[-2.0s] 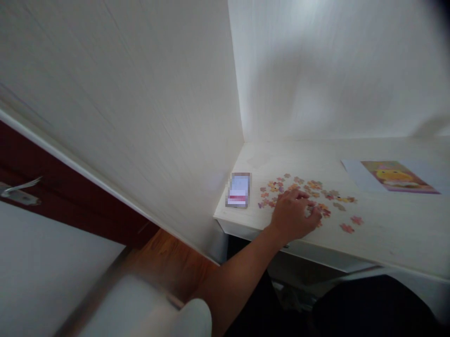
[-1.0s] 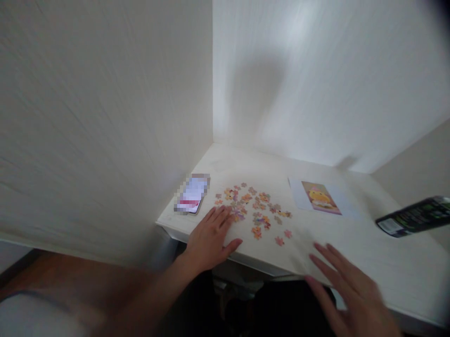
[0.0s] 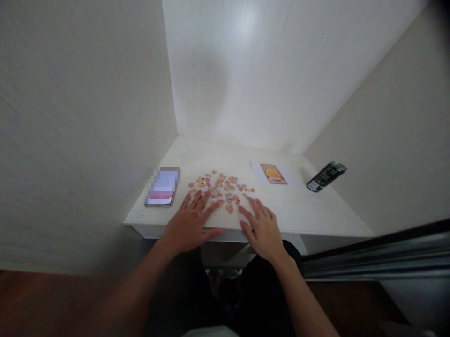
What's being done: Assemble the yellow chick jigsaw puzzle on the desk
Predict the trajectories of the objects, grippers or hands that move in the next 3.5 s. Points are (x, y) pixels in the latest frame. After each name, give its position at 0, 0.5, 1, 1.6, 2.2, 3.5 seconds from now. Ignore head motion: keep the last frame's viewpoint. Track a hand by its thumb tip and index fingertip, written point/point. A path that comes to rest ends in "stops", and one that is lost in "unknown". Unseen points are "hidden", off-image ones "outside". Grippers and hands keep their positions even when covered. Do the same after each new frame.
loose jigsaw puzzle pieces: (221, 190) (218, 190) (226, 192) (231, 191) (232, 183) (228, 183)
left hand: (221, 232)/(221, 202) (221, 227)/(214, 201) (218, 228)/(218, 208) (209, 216)/(217, 208) (212, 219)/(217, 206) (234, 214)/(233, 190)
right hand: (244, 223)/(239, 208) (236, 221)/(234, 209) (230, 220)/(227, 207) (221, 220)/(217, 208) (219, 216)/(221, 199) (234, 186)/(230, 179)

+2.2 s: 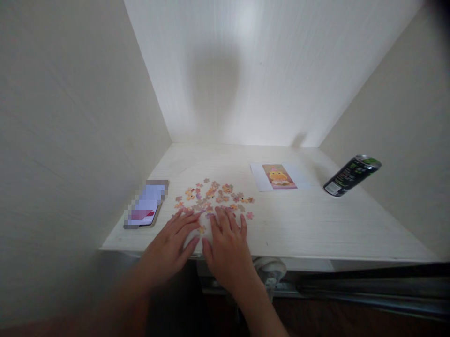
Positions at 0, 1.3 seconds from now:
left hand: (196, 242)/(202, 226) (224, 234)/(224, 203)
right hand: (204, 239)/(209, 216) (226, 198)/(223, 188)

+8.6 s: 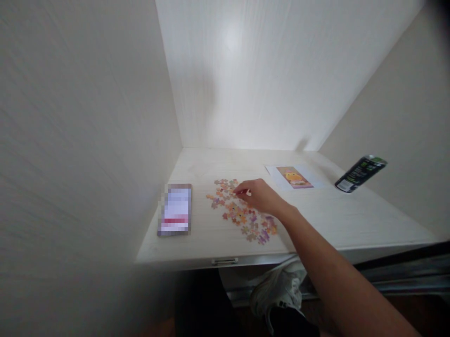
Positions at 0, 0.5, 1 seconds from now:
single jigsaw puzzle piece: (235, 195) (257, 195) (257, 197)
right hand: (241, 195)/(234, 196) (259, 195)/(254, 194) (254, 197)/(254, 196)

